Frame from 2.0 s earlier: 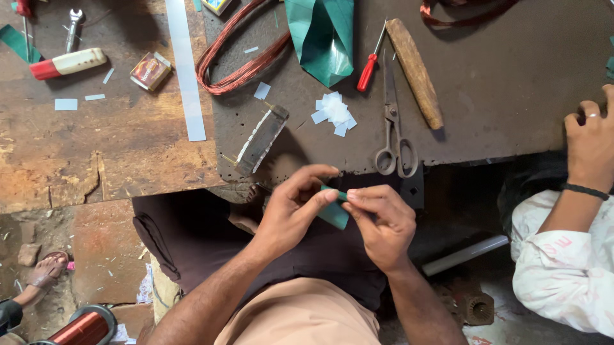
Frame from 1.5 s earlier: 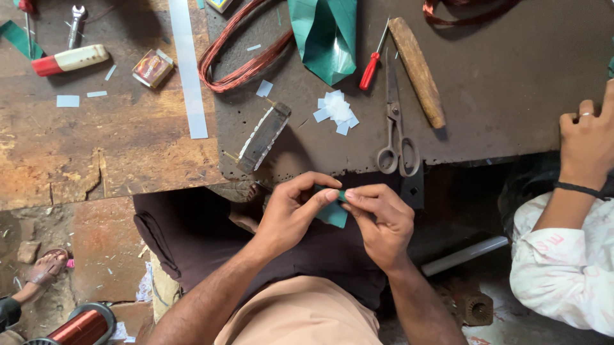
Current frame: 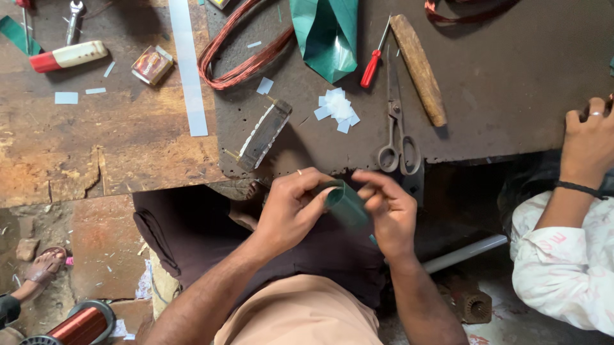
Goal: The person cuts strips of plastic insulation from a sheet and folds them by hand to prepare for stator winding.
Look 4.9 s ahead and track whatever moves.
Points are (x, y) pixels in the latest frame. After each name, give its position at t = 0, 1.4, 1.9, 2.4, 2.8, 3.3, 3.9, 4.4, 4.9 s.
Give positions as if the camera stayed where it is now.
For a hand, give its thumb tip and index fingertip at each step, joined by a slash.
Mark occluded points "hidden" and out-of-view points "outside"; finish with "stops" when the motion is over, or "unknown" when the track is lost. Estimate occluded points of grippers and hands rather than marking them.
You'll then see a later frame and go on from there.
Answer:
green plastic insulation strip: (347, 204) (402, 155) (413, 84) (299, 106) (309, 122) (313, 102) (316, 116) (314, 116) (317, 123)
large metal scissors: (395, 113) (395, 113) (395, 113) (395, 113) (394, 109) (396, 197) (341, 235) (340, 236) (344, 230)
left hand: (332, 193)/(337, 186) (313, 200)/(312, 180) (360, 31)/outside (322, 192)/(319, 171) (325, 205)/(324, 182) (333, 185)/(328, 141) (326, 195)/(326, 147) (325, 196)/(324, 148) (331, 204)/(328, 155)
right hand: (369, 203)/(358, 176) (480, 117)/(471, 109) (413, 175)/(420, 168) (335, 187)/(321, 192) (389, 153)/(398, 139) (369, 232)/(374, 217) (321, 278)/(332, 266) (320, 278)/(332, 267) (323, 272)/(335, 263)

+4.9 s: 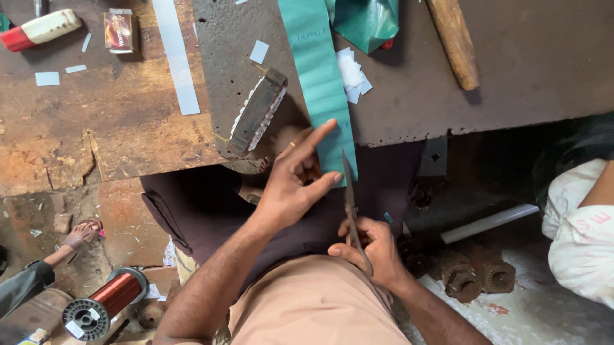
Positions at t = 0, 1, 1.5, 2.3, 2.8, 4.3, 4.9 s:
green plastic insulation strip: (319, 86) (334, 120) (339, 133) (343, 149) (345, 164) outside (503, 132)
large metal scissors: (351, 211) (356, 212) (358, 206) (359, 198) (359, 195) hidden (486, 153)
left hand: (337, 181)/(333, 124) (340, 174)/(329, 106) (345, 189)/(336, 119) (345, 187)/(339, 112) (343, 170)/(339, 102) outside (348, 182)/(351, 170)
right hand: (331, 250)/(345, 239) (329, 250)/(345, 237) (331, 240)/(346, 231) (330, 238)/(341, 226) (330, 239)/(343, 228) (292, 8)/outside (461, 126)/(495, 104)

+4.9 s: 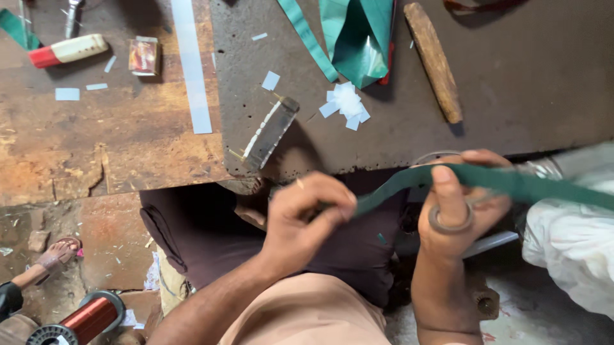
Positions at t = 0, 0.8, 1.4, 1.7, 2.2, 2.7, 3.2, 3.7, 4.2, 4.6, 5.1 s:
green plastic insulation strip: (475, 176) (315, 109) (318, 118) (318, 117) (317, 118) (321, 124) (328, 135) (332, 149) (339, 156) (344, 159) (341, 171)
large metal scissors: (462, 192) (353, 234) (344, 243) (343, 242) (343, 243) (344, 237) (346, 232) (348, 231) (353, 224) (354, 219) (351, 219)
left hand: (349, 213)/(352, 202) (335, 199)/(326, 148) (332, 200)/(325, 143) (332, 201)/(325, 144) (332, 200)/(324, 145) (337, 211)/(329, 154) (341, 224)/(336, 166) (340, 224)/(335, 171) (342, 214)/(340, 153) (345, 222)/(345, 160) (338, 193)/(339, 138)
right hand: (442, 170)/(468, 154) (331, 269)/(341, 262) (326, 280)/(337, 268) (325, 280)/(337, 268) (324, 280)/(339, 271) (323, 271)/(339, 263) (324, 264)/(341, 256) (325, 259)/(339, 254) (327, 255)/(335, 225) (332, 251)/(337, 231) (327, 255)/(336, 247)

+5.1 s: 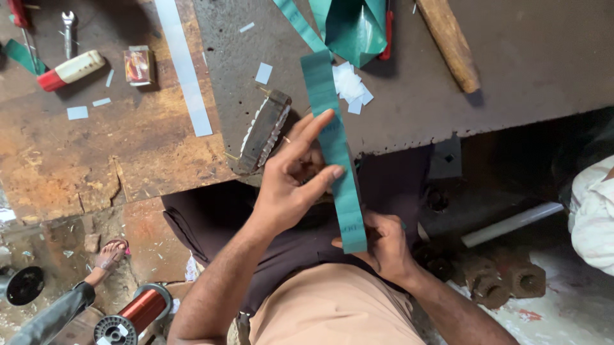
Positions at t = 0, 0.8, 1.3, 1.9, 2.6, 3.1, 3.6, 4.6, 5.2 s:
green plastic insulation strip: (336, 153) (349, 190) (352, 211) (347, 211) (261, 214) (292, 166) (297, 151) (296, 151) (307, 141)
large metal scissors: (361, 199) (363, 193) (362, 198) (404, 197) (420, 171) (373, 186) (367, 179) stops
left hand: (337, 177)/(328, 118) (350, 213)/(339, 136) (347, 193)/(339, 123) (330, 181)/(285, 127) (362, 211)/(357, 201) (366, 131)/(369, 118) (371, 123)/(372, 113) (374, 125)/(379, 112) (368, 122)/(374, 112)
right hand: (338, 239)/(348, 231) (343, 235)/(345, 208) (339, 243)/(344, 218) (371, 240)/(367, 221) (376, 205)/(381, 185) (352, 222)/(357, 207) (341, 207)/(357, 199) (342, 208)/(352, 206) (338, 208)/(348, 191)

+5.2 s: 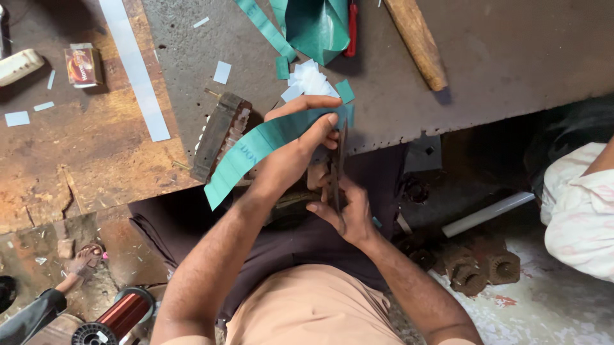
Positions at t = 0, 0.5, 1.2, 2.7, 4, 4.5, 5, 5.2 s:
green plastic insulation strip: (269, 138) (263, 141) (244, 140) (272, 131) (273, 133) (272, 130) (270, 130) (282, 127)
left hand: (331, 116)/(338, 104) (332, 116)/(335, 103) (326, 115)/(335, 102) (324, 116)/(332, 100) (318, 119)/(319, 104) (318, 118)/(320, 103) (305, 115)/(318, 102) (315, 118)/(319, 105)
right hand: (309, 205)/(320, 186) (310, 204)/(323, 197) (308, 201)/(322, 194) (305, 200)/(320, 185) (298, 202)/(311, 185) (297, 200)/(312, 185) (302, 204)/(315, 188) (296, 203)/(311, 184)

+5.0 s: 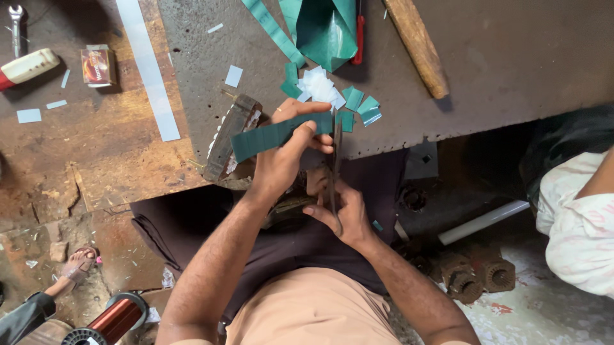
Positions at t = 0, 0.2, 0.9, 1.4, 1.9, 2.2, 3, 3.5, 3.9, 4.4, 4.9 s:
green plastic insulation strip: (281, 134) (293, 132) (295, 126) (380, 40) (381, 34) (378, 6) stops
large metal scissors: (334, 172) (332, 173) (337, 174) (391, 173) (414, 127) (423, 99) (409, 64) stops
left hand: (316, 121)/(328, 109) (325, 125)/(328, 112) (320, 119)/(325, 107) (395, 49)/(368, 8) (367, 83)/(382, 29) (356, 91)/(374, 40) (245, 146)/(150, 123) (246, 141)/(154, 112) (249, 141)/(169, 103) (248, 142)/(176, 106) (249, 144)/(180, 107)
right hand: (306, 208)/(319, 194) (301, 207)/(315, 190) (309, 206)/(317, 194) (353, 196)/(360, 182) (380, 162)/(393, 153) (392, 144)/(431, 118) (270, 137)/(264, 115) (263, 143)/(259, 118) (266, 147)/(258, 119) (265, 149)/(261, 120) (266, 144)/(264, 114)

